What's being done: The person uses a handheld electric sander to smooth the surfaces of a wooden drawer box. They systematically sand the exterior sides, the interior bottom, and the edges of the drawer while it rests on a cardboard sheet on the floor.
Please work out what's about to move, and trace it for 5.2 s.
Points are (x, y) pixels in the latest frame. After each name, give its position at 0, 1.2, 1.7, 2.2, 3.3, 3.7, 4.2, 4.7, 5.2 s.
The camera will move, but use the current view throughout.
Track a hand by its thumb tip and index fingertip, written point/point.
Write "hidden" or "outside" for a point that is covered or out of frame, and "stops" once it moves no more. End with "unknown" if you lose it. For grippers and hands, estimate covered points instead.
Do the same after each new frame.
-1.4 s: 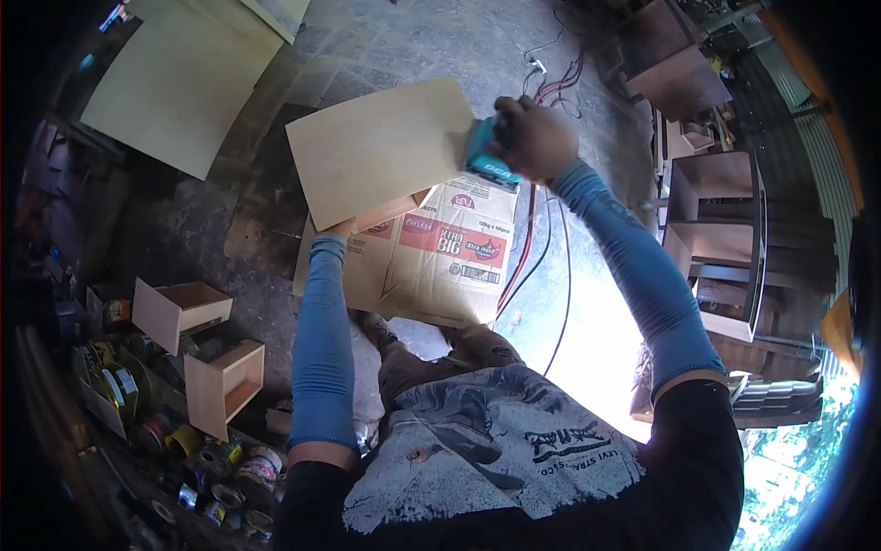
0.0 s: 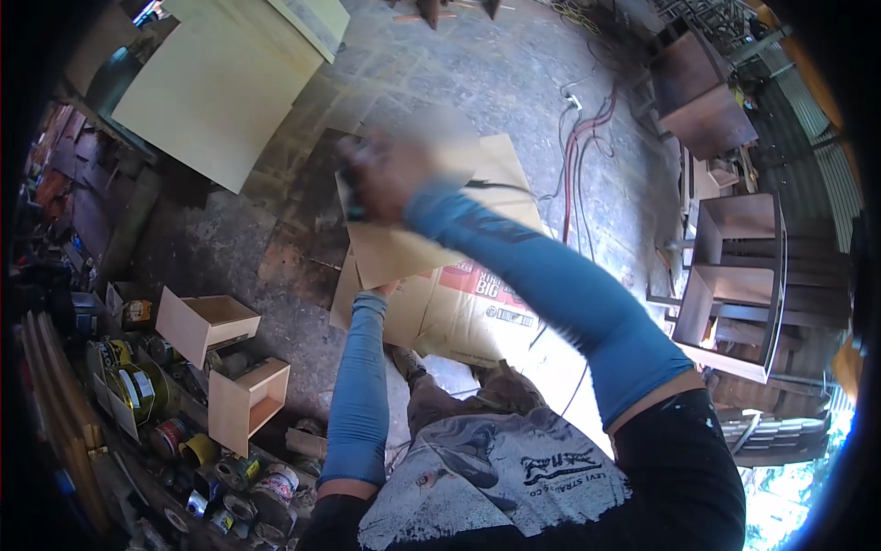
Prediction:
wooden drawer with metal slides: (420, 227) (396, 207) (419, 180) (431, 249) (427, 276) (427, 276) (433, 273) stops
teal electric palm sander: (361, 186) (610, 228) (590, 408) (608, 399) (447, 366) (417, 369) (388, 368) (402, 369) (389, 376)
left hand: (398, 258)/(375, 234) (390, 263)/(374, 244) (401, 182)/(398, 169) (398, 335)/(407, 306) (410, 430)/(413, 437) (406, 465)/(403, 461) (397, 379)/(397, 360) (405, 381)/(399, 356) (406, 385)/(400, 361)
right hand: (358, 186)/(358, 148) (597, 220)/(607, 198) (593, 401)/(606, 394) (612, 393)/(624, 381) (456, 372)/(440, 350) (423, 369)/(411, 350) (394, 369)/(382, 351) (403, 372)/(388, 352) (403, 379)/(383, 360)

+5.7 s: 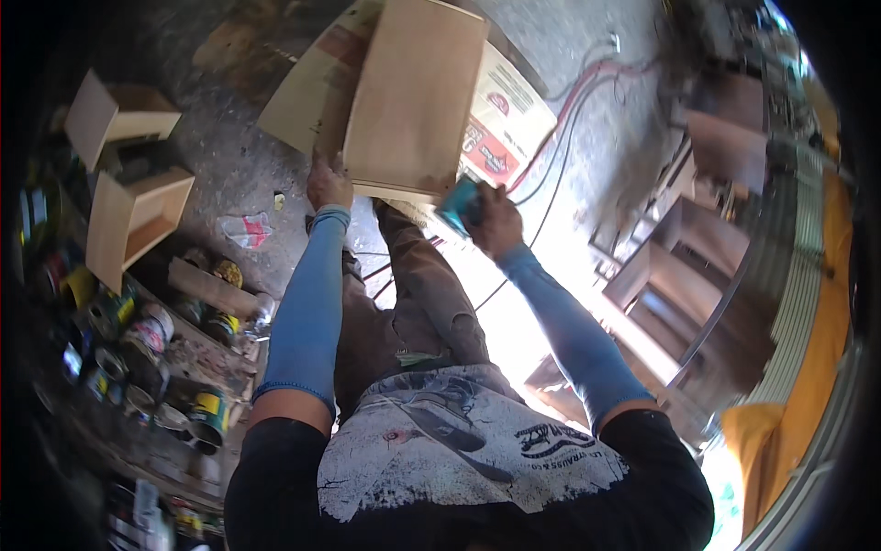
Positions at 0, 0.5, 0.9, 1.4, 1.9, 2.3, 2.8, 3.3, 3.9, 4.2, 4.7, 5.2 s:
wooden drawer with metal slides: (413, 102) (410, 103) (408, 95) (455, 70) (427, 77) (418, 78) (424, 94) (347, 93) (340, 85) stops
teal electric palm sander: (464, 205) (477, 210) (520, 286) (509, 289) (547, 222) (538, 147) (530, 195) (544, 169) (484, 86) (478, 115) (462, 155) (474, 100)
left hand: (334, 162)/(314, 153) (322, 162)/(299, 149) (414, 218)/(410, 195) (462, 184)/(446, 167) (500, 97)/(494, 89) (482, 92)/(481, 87) (485, 103)/(480, 93) (384, 57)/(376, 56) (400, 44)/(377, 55) (406, 42)/(380, 53) stops
right hand: (457, 215)/(469, 184) (474, 225)/(489, 194) (517, 289)/(538, 275) (509, 291)/(530, 279) (538, 242)/(573, 210) (543, 148)/(563, 136) (527, 218)/(552, 195) (536, 190)/(570, 162) (488, 98)/(503, 69) (480, 126)/(490, 97) (456, 169)/(462, 134) (477, 115)/(500, 81)

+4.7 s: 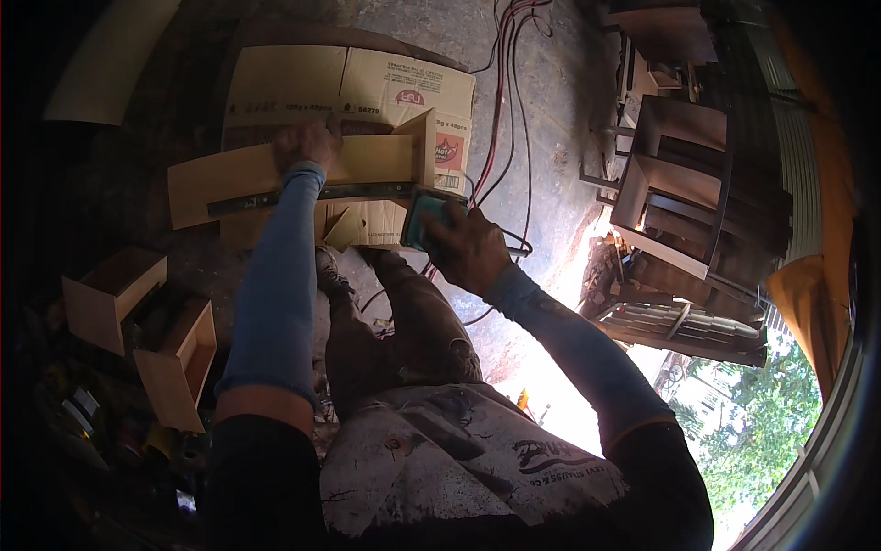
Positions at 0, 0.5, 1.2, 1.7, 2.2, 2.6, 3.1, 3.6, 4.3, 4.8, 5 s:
wooden drawer with metal slides: (303, 174) (299, 173) (305, 173) (325, 194) (381, 136) (367, 149) (377, 147) (377, 146) (369, 148) (377, 146) (368, 146)
teal electric palm sander: (432, 222) (419, 162) (430, 166) (502, 324) (503, 346) (548, 235) (491, 109) (503, 104) (460, 138) (330, 179) (295, 196)
left hand: (331, 119)/(316, 136) (330, 115)/(312, 138) (327, 117)/(310, 135) (368, 192)/(343, 164) (349, 119)/(342, 114) (367, 180)/(365, 180) (332, 153)/(308, 135) (333, 155)/(308, 132) (335, 147)/(309, 131) (248, 150)/(242, 141) (259, 149)/(239, 137)
right hand: (433, 234)/(424, 205) (428, 174)/(432, 133) (433, 173)/(450, 138) (501, 327)/(525, 308) (512, 344)/(527, 335) (549, 249)/(565, 226) (500, 116)/(491, 96) (513, 112)/(507, 94) (477, 154)/(461, 129) (332, 203)/(311, 175) (304, 220)/(278, 196)

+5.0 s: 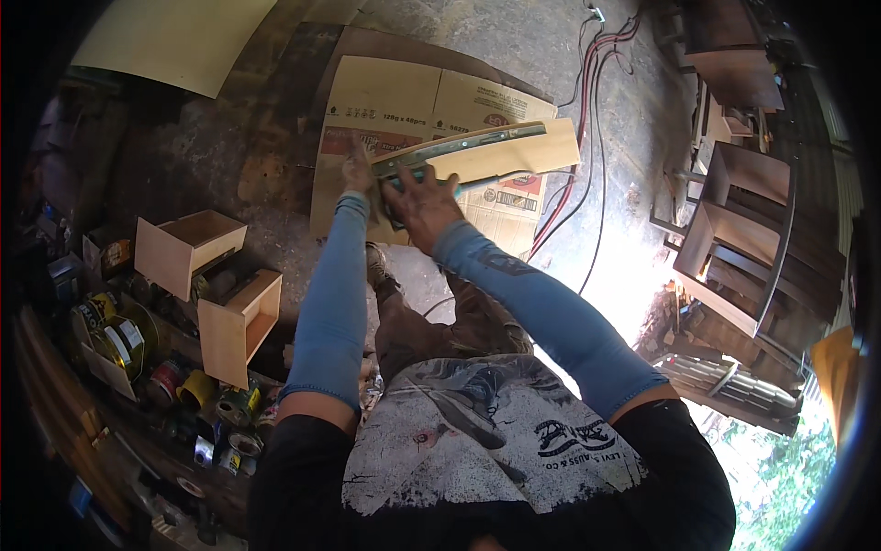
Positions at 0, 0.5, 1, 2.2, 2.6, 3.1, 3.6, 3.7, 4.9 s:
wooden drawer with metal slides: (465, 161) (476, 163) (469, 165) (485, 165) (474, 155) (476, 156) (474, 161) (474, 161) (472, 149)
teal electric palm sander: (402, 190) (415, 192) (512, 182) (517, 217) (481, 179) (445, 186) (445, 192) (425, 196) (513, 325)
left hand: (368, 145)/(349, 131) (370, 136)/(370, 144) (367, 138)/(364, 142) (450, 205)/(445, 187) (442, 147)/(428, 125) (449, 147)/(438, 126) (452, 148)/(439, 125) (453, 149)/(440, 127) (538, 151)/(536, 145)
right hand: (407, 212)/(387, 187) (432, 206)/(417, 184) (520, 194)/(513, 168) (507, 224)/(524, 207) (467, 172)/(469, 162) (431, 186)/(439, 180) (424, 184)/(427, 168) (404, 191)/(403, 173) (509, 340)/(525, 320)

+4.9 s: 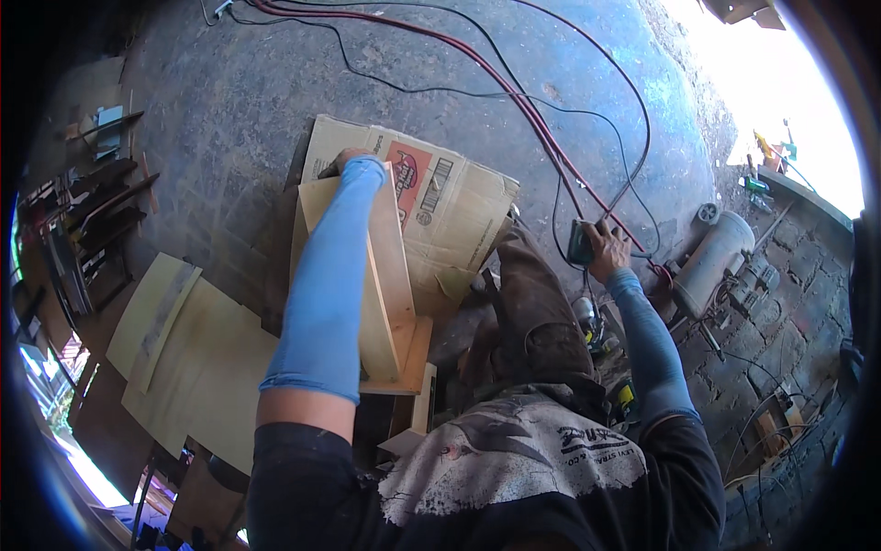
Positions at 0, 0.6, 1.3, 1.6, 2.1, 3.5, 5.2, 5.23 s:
wooden drawer with metal slides: (361, 275) (324, 307) (430, 233) (440, 233) (438, 241) (425, 245) (423, 252) (422, 253)
teal electric palm sander: (584, 244) (587, 245) (437, 275) (355, 256) (341, 253) (428, 241) (457, 327) (457, 331)
left hand: (367, 177)/(362, 170) (307, 402)/(288, 395) (415, 324)/(404, 330) (420, 325)/(406, 332) (425, 330)/(413, 336) (411, 326)/(391, 335) (411, 318)/(412, 319) (411, 317)/(412, 318)
right hand: (597, 258)/(586, 225) (591, 251)/(600, 220) (451, 284)/(430, 245) (366, 265)/(337, 236) (357, 253)/(322, 223) (433, 251)/(416, 215) (477, 335)/(455, 329) (480, 344)/(457, 339)

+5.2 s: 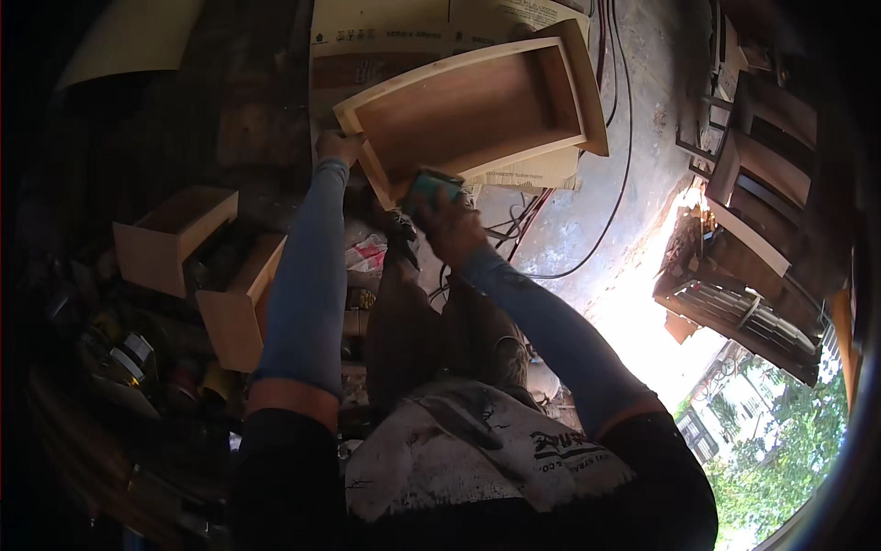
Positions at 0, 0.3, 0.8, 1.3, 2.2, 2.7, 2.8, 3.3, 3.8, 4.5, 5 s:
teal electric palm sander: (432, 193) (380, 203) (378, 198) (362, 186) (330, 122) (479, 50) (445, 62) (493, 45) (369, 69) (399, 70) (376, 202)
left hand: (366, 133)/(353, 137) (368, 136)/(356, 140) (364, 138)/(356, 140) (352, 130)/(332, 136) (389, 176)/(383, 180) (387, 175)/(380, 180) (391, 176)/(385, 180) (385, 180)/(378, 184) (374, 182)/(367, 187) (378, 182)/(372, 187) (306, 177)/(303, 174)
right hand: (431, 229)/(419, 199) (367, 242)/(350, 223) (370, 237)/(352, 205) (359, 222)/(336, 204) (349, 142)/(313, 114) (480, 54)/(489, 12) (451, 69)/(458, 27) (496, 50)/(513, 15) (376, 82)/(379, 42) (403, 88)/(410, 45) (359, 243)/(339, 226)

